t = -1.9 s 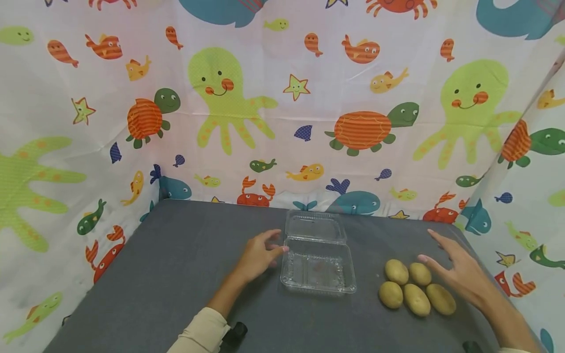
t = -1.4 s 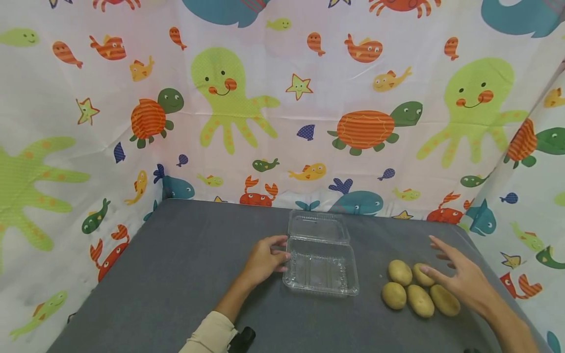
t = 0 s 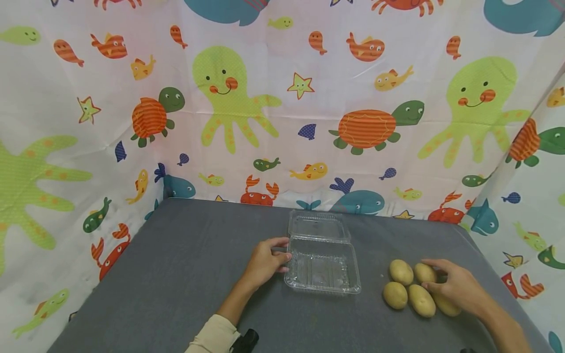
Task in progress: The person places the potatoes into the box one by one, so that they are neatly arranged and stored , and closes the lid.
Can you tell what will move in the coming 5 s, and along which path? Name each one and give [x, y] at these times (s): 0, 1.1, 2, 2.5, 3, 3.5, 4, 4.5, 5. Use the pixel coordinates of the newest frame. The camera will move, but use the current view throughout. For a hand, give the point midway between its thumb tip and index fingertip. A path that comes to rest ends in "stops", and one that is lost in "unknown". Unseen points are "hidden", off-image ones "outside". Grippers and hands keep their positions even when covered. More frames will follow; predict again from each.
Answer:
small yellow potato: [426, 274] [427, 269] [408, 257] [391, 258] [381, 258] [368, 258] [356, 259] [344, 259] [332, 261]
right hand: [420, 271] [422, 267] [403, 253] [386, 254] [377, 255] [365, 255] [353, 256] [343, 257] [330, 258]

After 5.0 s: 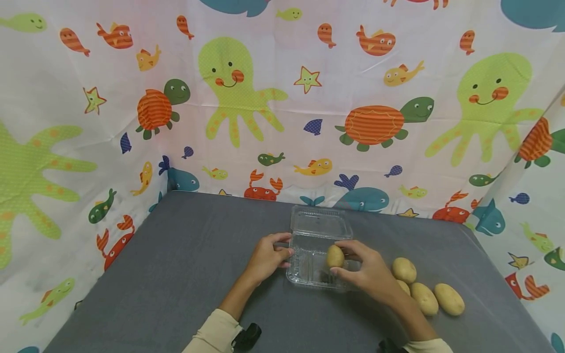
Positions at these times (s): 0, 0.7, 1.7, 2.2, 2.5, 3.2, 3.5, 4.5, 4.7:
small yellow potato: [335, 258] [323, 258] [311, 256] [307, 254] stops
right hand: [334, 255] [322, 254] [310, 252] [306, 251] stops

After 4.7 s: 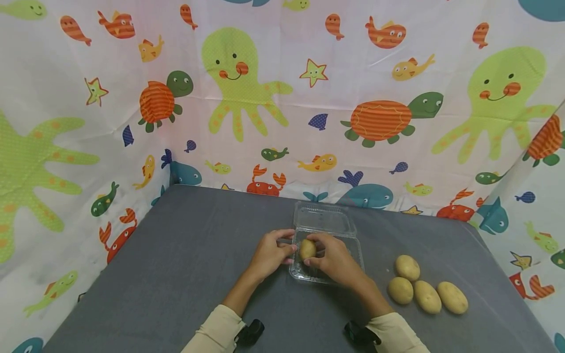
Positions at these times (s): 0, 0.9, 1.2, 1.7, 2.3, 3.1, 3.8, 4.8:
right hand: [307, 249] [308, 250] [309, 251] [311, 249] [321, 245] [343, 242] [363, 243] [393, 246]

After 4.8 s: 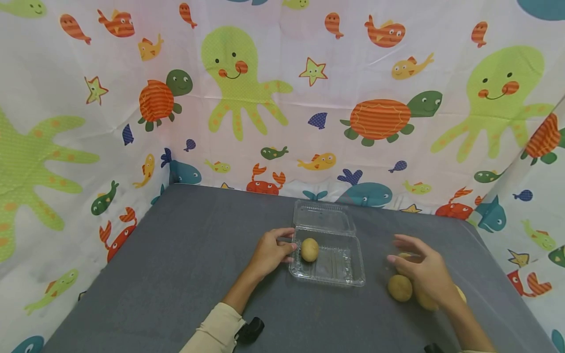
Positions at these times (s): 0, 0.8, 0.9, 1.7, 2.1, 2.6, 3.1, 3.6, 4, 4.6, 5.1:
oval yellow potato: [406, 263] [406, 263] [406, 263] [406, 265] [406, 265] [407, 265] [407, 262] [404, 257] [399, 254] [385, 250] [373, 250]
right hand: [392, 245] [401, 250] [402, 252] [401, 261] [402, 261] [403, 261] [403, 257] [400, 254] [395, 251] [382, 247] [371, 245]

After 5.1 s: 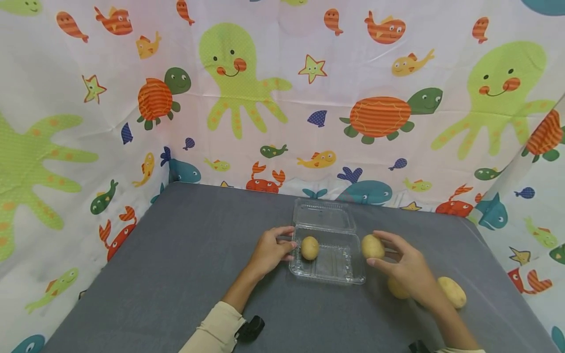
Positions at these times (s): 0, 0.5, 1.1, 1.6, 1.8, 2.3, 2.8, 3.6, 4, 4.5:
oval yellow potato: [373, 248] [361, 248] [348, 249] [340, 249] [338, 249] [332, 249] [329, 250] [327, 249] stops
right hand: [371, 244] [359, 245] [346, 248] [338, 248] [336, 247] [331, 247] [329, 247] [327, 246] stops

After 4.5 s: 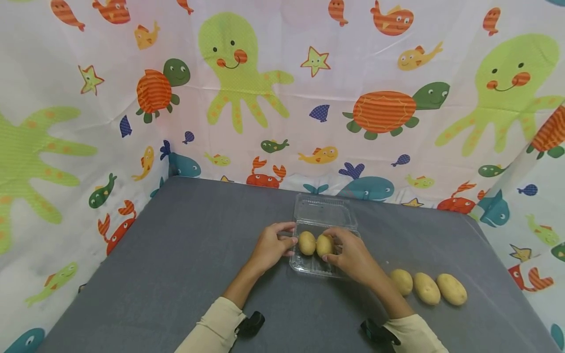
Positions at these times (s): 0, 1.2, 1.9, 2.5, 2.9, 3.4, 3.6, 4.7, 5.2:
right hand: [325, 244] [334, 244] [355, 246] [379, 250] [400, 253] [418, 257] [423, 258] [445, 269] [443, 276]

